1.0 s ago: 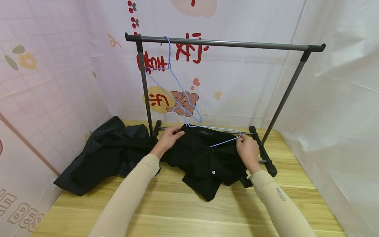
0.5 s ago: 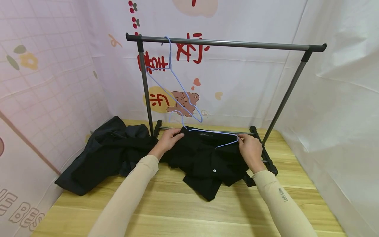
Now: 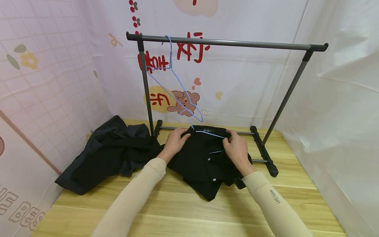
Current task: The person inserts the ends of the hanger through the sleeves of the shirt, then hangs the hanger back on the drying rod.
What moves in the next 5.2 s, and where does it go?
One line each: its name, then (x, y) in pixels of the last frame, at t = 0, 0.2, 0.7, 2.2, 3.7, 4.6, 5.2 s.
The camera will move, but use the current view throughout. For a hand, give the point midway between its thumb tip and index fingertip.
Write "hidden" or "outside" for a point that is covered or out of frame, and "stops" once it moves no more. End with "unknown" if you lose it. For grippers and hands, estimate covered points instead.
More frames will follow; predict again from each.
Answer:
black button-up shirt: (206, 160) (205, 161) (206, 160) (206, 157) (206, 155) (208, 153) (208, 147)
light blue wire hanger: (195, 130) (198, 132) (193, 133) (208, 125) (195, 123) (207, 119) (217, 113)
left hand: (190, 132) (193, 133) (190, 134) (180, 133) (184, 128) (183, 126) (168, 125)
right hand: (227, 134) (217, 137) (229, 137) (233, 138) (235, 135) (236, 136) (247, 135)

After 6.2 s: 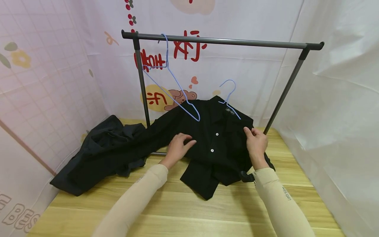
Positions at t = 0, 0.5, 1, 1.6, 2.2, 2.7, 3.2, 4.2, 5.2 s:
light blue wire hanger: (228, 103) (230, 102) (231, 101) (232, 104) (235, 106) (243, 103) (249, 102) (254, 103) (259, 104)
left hand: (193, 140) (204, 154) (179, 136) (178, 142) (169, 135) (168, 138) (170, 133) (157, 122) (143, 125)
right hand: (248, 131) (251, 130) (252, 130) (253, 132) (254, 134) (260, 132) (263, 133) (266, 135) (269, 137)

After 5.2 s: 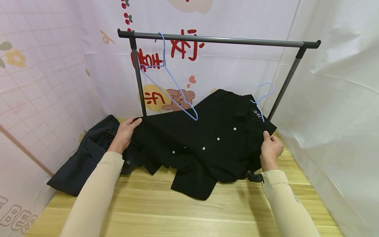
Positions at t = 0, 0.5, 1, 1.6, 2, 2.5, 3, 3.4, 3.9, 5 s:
black button-up shirt: (210, 142) (212, 145) (212, 145) (213, 145) (213, 145) (213, 145) (213, 145) (214, 145) (215, 145) (219, 139)
light blue wire hanger: (256, 103) (254, 104) (253, 104) (256, 104) (255, 104) (255, 104) (257, 104) (257, 104) (257, 104) (271, 100)
left hand: (141, 125) (135, 129) (175, 162) (157, 142) (164, 163) (156, 156) (162, 173) (145, 152) (143, 142) (149, 115)
right hand: (267, 136) (265, 136) (263, 136) (265, 136) (265, 136) (266, 137) (266, 137) (266, 137) (267, 137) (278, 135)

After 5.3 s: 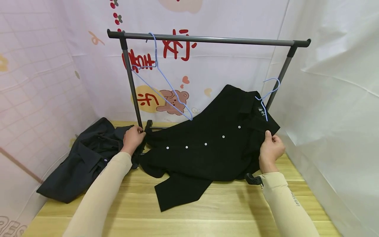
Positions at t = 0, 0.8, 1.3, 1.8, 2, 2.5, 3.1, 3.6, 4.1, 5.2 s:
light blue wire hanger: (261, 100) (259, 101) (258, 101) (260, 100) (259, 100) (258, 99) (261, 98) (260, 98) (261, 98) (263, 93)
left hand: (143, 133) (149, 137) (154, 141) (157, 135) (162, 147) (170, 186) (133, 160) (139, 176) (141, 163) (152, 144)

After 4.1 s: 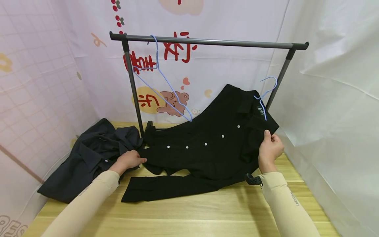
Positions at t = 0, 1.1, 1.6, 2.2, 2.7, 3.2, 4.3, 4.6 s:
black button-up shirt: (214, 143) (216, 140) (216, 141) (217, 142) (224, 137) (253, 132) (259, 136) (259, 136)
light blue wire hanger: (260, 99) (262, 94) (258, 95) (255, 94) (259, 80) (277, 63) (274, 72) (274, 72)
left hand: (141, 163) (153, 144) (145, 140) (139, 109) (139, 112) stops
right hand: (269, 135) (272, 131) (269, 131) (268, 131) (281, 116) (311, 94) (305, 103) (305, 97)

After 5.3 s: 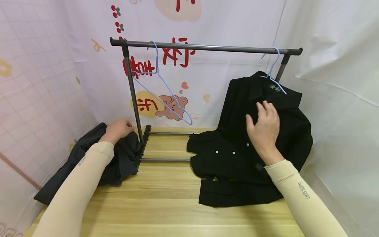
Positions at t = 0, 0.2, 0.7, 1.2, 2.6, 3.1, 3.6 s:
dark gray shirt: (104, 166) (104, 166) (97, 163) (101, 161) (118, 156) (165, 157) (192, 158)
left hand: (132, 129) (122, 129) (90, 143) (86, 158) unknown
right hand: (254, 109) (221, 125) (156, 155) (134, 167) (139, 153) (185, 138) (222, 125)

